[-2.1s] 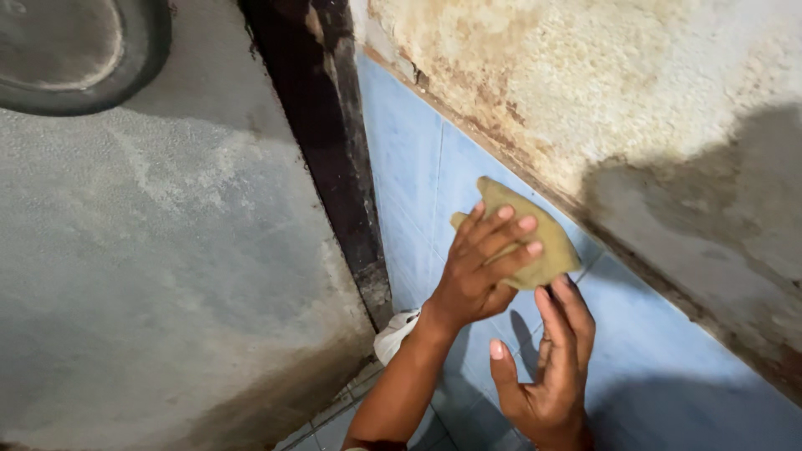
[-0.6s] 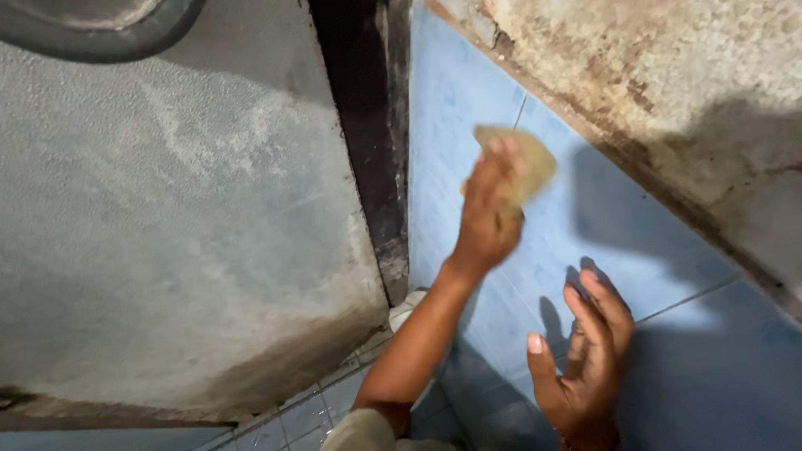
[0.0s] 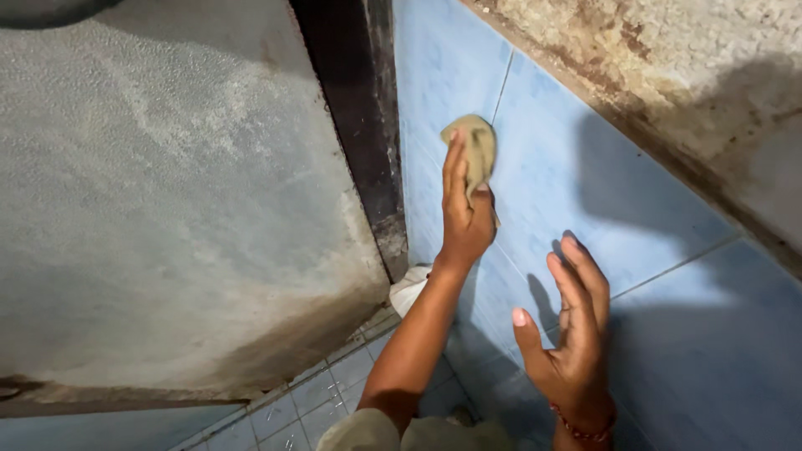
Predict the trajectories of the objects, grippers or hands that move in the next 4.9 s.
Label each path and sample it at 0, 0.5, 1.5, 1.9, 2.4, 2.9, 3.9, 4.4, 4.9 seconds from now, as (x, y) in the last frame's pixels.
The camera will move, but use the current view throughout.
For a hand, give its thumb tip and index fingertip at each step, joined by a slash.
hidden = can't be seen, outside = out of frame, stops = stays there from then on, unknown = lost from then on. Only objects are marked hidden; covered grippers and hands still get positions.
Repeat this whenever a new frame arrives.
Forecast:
yellowish-tan cleaning cloth: (472, 150) (446, 175) (494, 238) (471, 264) (442, 260) (445, 267) (431, 280) (439, 283) (460, 295)
left hand: (481, 193)/(474, 148) (455, 204)/(442, 171) (497, 265)/(492, 239) (486, 296)/(464, 264) (449, 275)/(435, 255) (458, 286)/(437, 263) (440, 299)/(425, 276) (450, 299)/(433, 278) (477, 319)/(458, 295)
right hand: (521, 308)/(550, 260) (501, 322)/(523, 274) (509, 345)/(526, 308) (463, 317)/(469, 283) (443, 318)/(448, 284) (439, 322)/(441, 290) (436, 312)/(438, 283) (440, 329)/(447, 294) (449, 333)/(442, 305)

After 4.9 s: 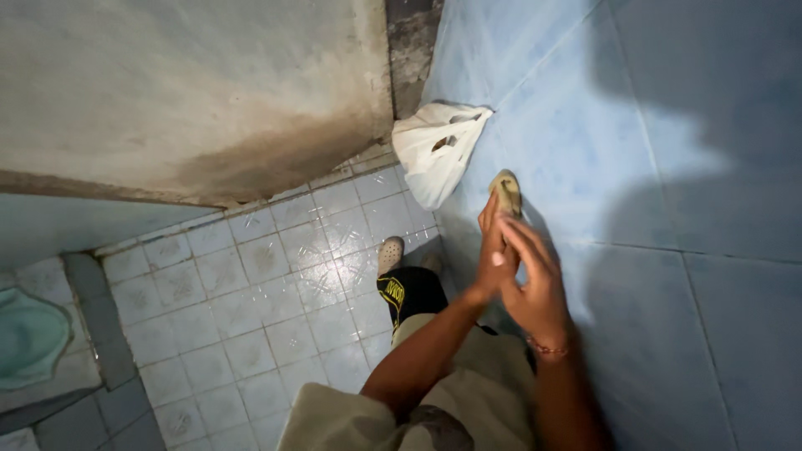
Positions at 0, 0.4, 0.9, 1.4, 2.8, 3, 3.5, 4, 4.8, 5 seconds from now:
yellowish-tan cleaning cloth: (506, 194) (491, 193) (470, 198) (474, 205) (463, 180) (488, 192) (477, 183) (463, 182) (469, 175) (483, 181)
left hand: (519, 228)/(504, 195) (508, 224)/(483, 194) (489, 220)/(467, 192) (475, 237)/(470, 203) (469, 188)/(464, 175) (492, 221)/(479, 185) (482, 199)/(475, 182) (471, 191)/(459, 180) (478, 186)/(465, 171) (492, 200)/(480, 182)
right hand: (499, 254)/(501, 218) (494, 263)/(501, 224) (469, 252)/(479, 219) (470, 255)/(476, 225) (471, 254)/(475, 222) (483, 249)/(487, 218) (480, 251)/(485, 219) (489, 254)/(497, 221) (494, 263)/(501, 231) (498, 265)/(506, 232)

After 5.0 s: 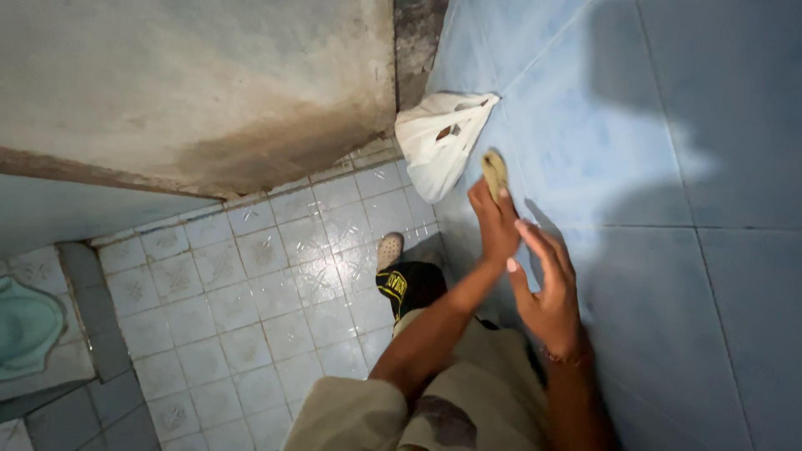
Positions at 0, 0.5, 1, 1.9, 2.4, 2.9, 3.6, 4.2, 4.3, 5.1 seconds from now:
yellowish-tan cleaning cloth: (494, 173) (474, 185) (539, 210) (508, 154) (584, 193) (624, 185) (689, 222) outside outside outside
left hand: (503, 193)/(490, 174) (485, 193)/(474, 184) (550, 229)/(545, 209) (524, 172)/(507, 156) (598, 215)/(595, 198) (627, 217)/(628, 197) (669, 254)/(685, 223) (748, 296)/outside (764, 256)/outside outside
right hand: (512, 260)/(521, 225) (517, 267)/(521, 237) (546, 281)/(549, 262) (570, 282)/(579, 263) (590, 291)/(603, 276) (583, 294)/(595, 282) (592, 317)/(607, 307) (634, 339)/(654, 339) (643, 344)/(664, 344) (760, 378)/outside

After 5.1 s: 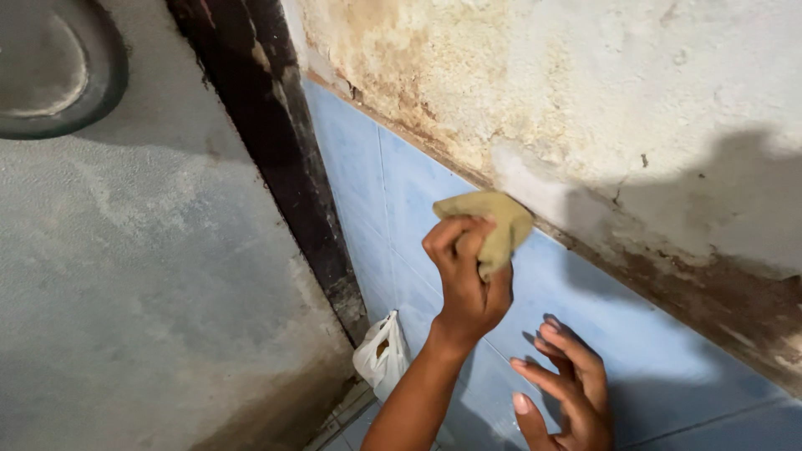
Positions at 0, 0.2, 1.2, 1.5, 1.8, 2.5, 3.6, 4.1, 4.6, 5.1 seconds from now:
yellowish-tan cleaning cloth: (493, 225) (555, 296) (416, 229) (530, 342) (427, 275) (422, 295) (450, 331) (437, 347) (472, 349) (440, 341)
left hand: (504, 258)/(495, 227) (547, 309)/(571, 299) (438, 249)/(420, 228) (518, 343)/(523, 335) (446, 297)/(428, 278) (445, 310)/(423, 294) (458, 340)/(441, 330) (452, 354)/(436, 344) (492, 366)/(478, 346) (453, 352)/(435, 342)
right hand: (520, 387)/(518, 364) (526, 395)/(526, 373) (533, 406)/(528, 408) (533, 419)/(532, 418) (538, 418)/(536, 420) (520, 407)/(518, 405) (503, 396)/(498, 391) (463, 377)/(458, 352) (470, 371)/(473, 333) (470, 365)/(467, 330)

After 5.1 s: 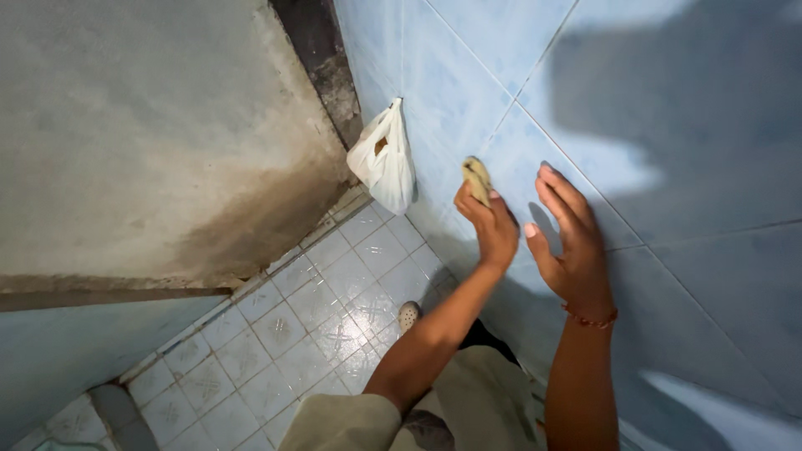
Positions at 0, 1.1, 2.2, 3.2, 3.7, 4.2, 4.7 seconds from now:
yellowish-tan cleaning cloth: (477, 179) (525, 236) (568, 216) (715, 212) outside outside outside
left hand: (493, 194)/(471, 180) (548, 257)/(548, 241) (574, 239)/(549, 212) (699, 234)/(719, 207) (777, 271)/outside (793, 233)/outside (581, 24)/outside
right hand: (530, 225)/(538, 182) (581, 312)/(571, 296) (614, 357)/(603, 346) (644, 389)/(648, 393) (670, 400)/(676, 401) (742, 347)/outside (697, 335)/outside

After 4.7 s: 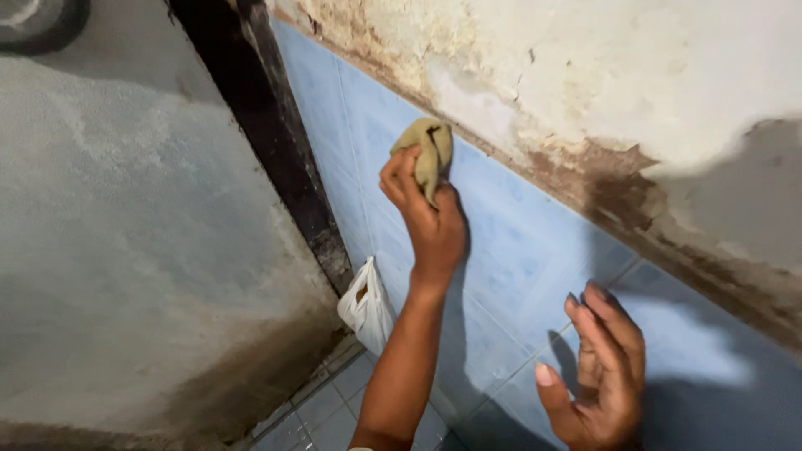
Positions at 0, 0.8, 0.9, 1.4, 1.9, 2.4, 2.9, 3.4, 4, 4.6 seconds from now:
yellowish-tan cleaning cloth: (427, 150) (424, 277) (455, 298) (415, 316) (422, 332) (423, 310) (408, 331) (436, 347) (469, 372) (433, 354)
left hand: (442, 188)/(419, 151) (435, 293)/(416, 277) (466, 318)/(449, 298) (428, 326)/(412, 317) (435, 339)/(417, 328) (432, 326)/(419, 311) (417, 338)/(406, 333) (448, 360)/(430, 347) (472, 380)/(454, 365) (446, 364)/(431, 356)
right hand: (544, 361)/(584, 310) (508, 361)/(514, 337) (493, 356)/(498, 334) (437, 352)/(428, 331) (416, 365)/(409, 347) (419, 357)/(415, 336) (423, 370)/(418, 348) (429, 364)/(425, 345) (437, 437)/(427, 430) (424, 376)/(428, 336)

